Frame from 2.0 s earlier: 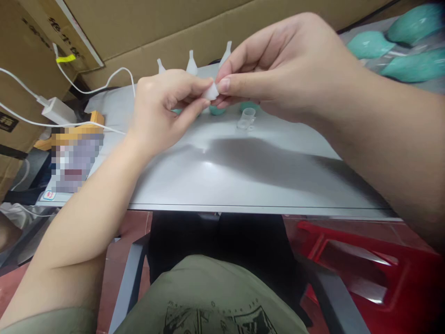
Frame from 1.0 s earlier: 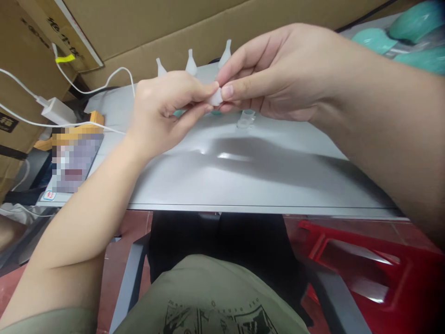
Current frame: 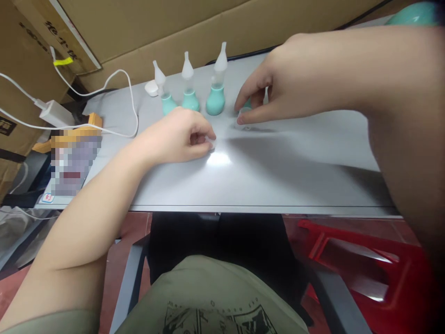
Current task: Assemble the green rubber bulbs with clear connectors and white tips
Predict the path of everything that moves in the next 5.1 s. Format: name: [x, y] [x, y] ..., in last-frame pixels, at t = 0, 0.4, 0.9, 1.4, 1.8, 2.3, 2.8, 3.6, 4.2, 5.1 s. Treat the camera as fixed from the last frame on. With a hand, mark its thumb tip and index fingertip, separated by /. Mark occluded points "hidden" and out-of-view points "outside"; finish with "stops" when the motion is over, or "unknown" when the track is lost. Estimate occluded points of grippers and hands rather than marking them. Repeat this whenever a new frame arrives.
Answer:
clear plastic connector: [244, 115] [224, 112] [205, 109] [203, 106] [203, 106] [205, 100] [204, 101] [203, 100] [206, 103] [213, 99]
small white valve cap: hidden [247, 128] [247, 128] [235, 113] [223, 98] [213, 97] stops
left hand: [206, 145]/[208, 150] [218, 126]/[221, 112] [203, 105]/[214, 86] [198, 108]/[213, 95] [197, 107]/[206, 97] [210, 105]/[208, 87] [208, 104]/[208, 88] [210, 101]/[208, 86] [210, 107]/[210, 91] [209, 104]/[208, 69]
right hand: [245, 118]/[242, 112] [230, 102]/[223, 104] [246, 115]/[235, 111] unknown

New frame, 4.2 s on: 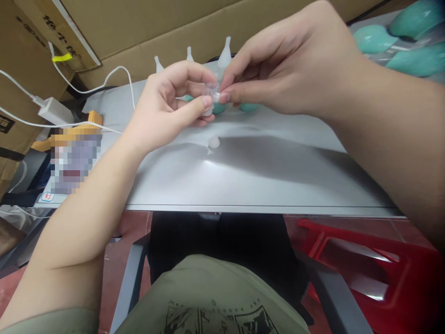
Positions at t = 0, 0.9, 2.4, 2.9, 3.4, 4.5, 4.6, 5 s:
clear plastic connector: [209, 98] [217, 94] [229, 91] [236, 99] [242, 105] [227, 74] [226, 76] [223, 78]
small white valve cap: [216, 96] [216, 95] [229, 91] [238, 98] [244, 103] [231, 64] [229, 68] [226, 73]
green rubber bulb: [248, 106] [248, 106] [248, 106] [248, 106] [248, 106] [188, 95] [189, 98] [191, 100]
left hand: [214, 103]/[214, 86] [213, 100]/[212, 63] [217, 94]/[213, 65] [213, 106]/[206, 100] [208, 116]/[206, 106] [187, 106]/[194, 92] [190, 100]/[197, 93] [192, 97]/[201, 96]
right hand: [215, 98]/[217, 94] [211, 104]/[203, 93] [229, 102]/[220, 90] unknown

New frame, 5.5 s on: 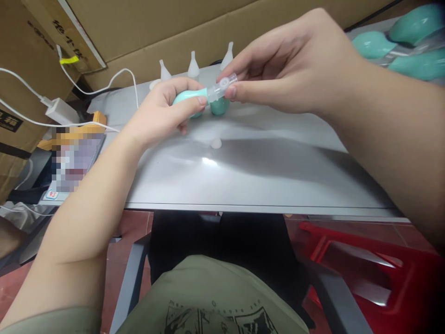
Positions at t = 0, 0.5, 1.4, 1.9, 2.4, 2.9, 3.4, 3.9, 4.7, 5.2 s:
white nozzle tip: [216, 143] [216, 143] [216, 143] [216, 143] [216, 143] [216, 143] [216, 142] [224, 118] [223, 96] [219, 97]
clear plastic connector: [222, 87] [222, 92] [221, 100] [221, 95] [220, 98] [215, 100] [204, 103] [202, 104] [204, 103] [205, 101]
small white valve cap: [224, 83] [223, 89] [222, 100] [222, 93] [220, 98] [215, 99] [202, 101] stops
green rubber bulb: [191, 101] [191, 102] [190, 105] [189, 99] [190, 101] [187, 104] [182, 108] stops
left hand: [209, 105]/[203, 105] [205, 103]/[204, 110] [211, 105]/[206, 111] [214, 101]/[208, 105] [230, 102]/[205, 108] [224, 109]/[208, 108] [199, 114]/[201, 113] [207, 112]/[200, 117] [210, 111]/[203, 116] [207, 109]/[203, 116]
right hand: [218, 99]/[217, 83] [220, 103]/[217, 91] [219, 109]/[215, 97] [210, 114]/[215, 96] [214, 116]/[214, 102] [211, 117]/[211, 103] [219, 151]/[213, 136] [223, 128]/[215, 122] [211, 113]/[220, 91] [205, 110]/[216, 94]

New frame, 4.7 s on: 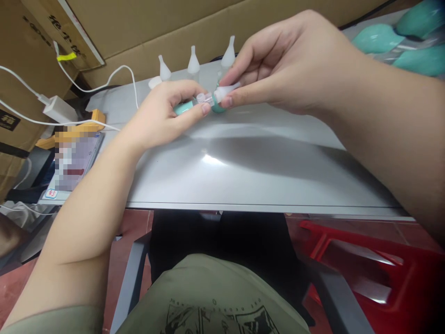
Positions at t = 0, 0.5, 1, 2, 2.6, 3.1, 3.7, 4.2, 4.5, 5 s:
white nozzle tip: [225, 92] [221, 92] [221, 91] [218, 94] [218, 98] [219, 96] [218, 94] [214, 102] [215, 103] [236, 72]
clear plastic connector: [205, 99] [206, 97] [206, 96] [206, 99] [206, 101] [206, 99] [203, 98] [204, 103] [206, 105] [221, 84]
small white valve cap: [201, 97] [201, 96] [201, 95] [200, 97] [200, 99] [202, 97] [202, 93] [207, 88] [210, 85] [217, 78]
green rubber bulb: [184, 109] [183, 107] [183, 107] [183, 108] [184, 109] [183, 108] [184, 107] [187, 105] [189, 104] [193, 102]
left hand: [211, 108]/[204, 113] [208, 105]/[203, 113] [212, 103]/[200, 116] [210, 105]/[198, 117] [213, 107]/[201, 118] [222, 106]/[206, 115] [208, 104]/[207, 111] [202, 110]/[197, 108] [203, 112]/[197, 105] [227, 94]/[217, 89]
right hand: [212, 110]/[221, 86] [206, 107]/[217, 90] [211, 101]/[216, 90] [212, 100]/[211, 91] [215, 100]/[214, 93] [211, 102]/[212, 96] [213, 101]/[211, 102] [213, 111]/[217, 117] [212, 113]/[222, 117] [237, 47]/[258, 94]

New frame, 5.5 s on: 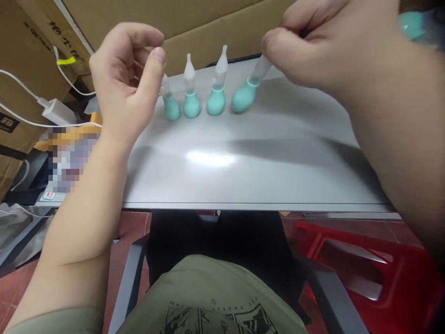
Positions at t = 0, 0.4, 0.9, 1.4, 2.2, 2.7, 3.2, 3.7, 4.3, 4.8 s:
white nozzle tip: [264, 63] [256, 52] stops
clear plastic connector: [256, 78] [250, 74] stops
green rubber bulb: [243, 97] [243, 96] [235, 93] stops
green rubber bulb: [172, 109] [172, 109] [172, 109] [173, 109] [161, 103] [165, 105] [153, 104] [163, 114] [162, 121] [162, 121]
clear plastic connector: [167, 92] [167, 92] [167, 92] [166, 91] [177, 94] [186, 98] [186, 87] [179, 106] [175, 122] [171, 111]
white nozzle tip: [164, 80] [164, 80] [164, 80] [161, 75] [191, 85] [208, 83] [202, 86] [195, 90] [183, 105] [184, 104]
small white valve cap: hidden hidden hidden [162, 93] [178, 97] [193, 101] [201, 87] hidden hidden hidden
left hand: [213, 151]/[216, 100] [154, 52]/[149, 49] [155, 52]/[149, 57] [179, 97]/[170, 97] [187, 111]/[180, 110] [205, 114]/[196, 117] [201, 99]/[183, 113] [190, 114]/[180, 110] [176, 106]/[171, 96] unknown
right hand: [271, 52]/[314, 49] [259, 60]/[284, 62] outside/[328, 26] unknown

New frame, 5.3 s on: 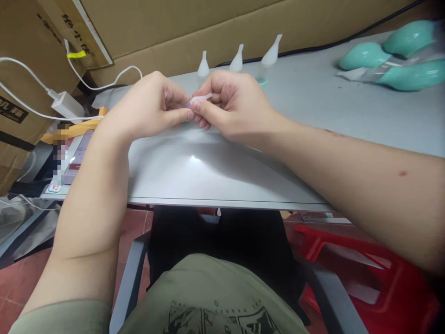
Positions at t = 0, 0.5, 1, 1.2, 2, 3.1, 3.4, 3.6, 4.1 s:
clear plastic connector: [188, 106] [186, 108] [183, 101] [184, 105] [188, 110] [186, 115] [184, 116] [184, 122] [176, 125]
white nozzle tip: [200, 99] [202, 89] [185, 143] stops
small white valve cap: hidden hidden hidden hidden [193, 102] [193, 108] [191, 109] [191, 113] [195, 116]
left hand: [196, 115]/[187, 124] [202, 117]/[181, 123] [193, 107]/[183, 97] [200, 102]/[184, 99] [202, 103]/[186, 105] [210, 108]/[186, 110] [210, 107]/[185, 111] [206, 115]/[185, 116] [184, 123]/[177, 123]
right hand: [180, 107]/[200, 105] [183, 99]/[205, 98] [188, 151]/[181, 148] [186, 135]/[190, 131] [188, 106]/[198, 109] [186, 112]/[196, 114] [174, 116]/[196, 111] [183, 116]/[196, 117] [189, 123]/[199, 121]

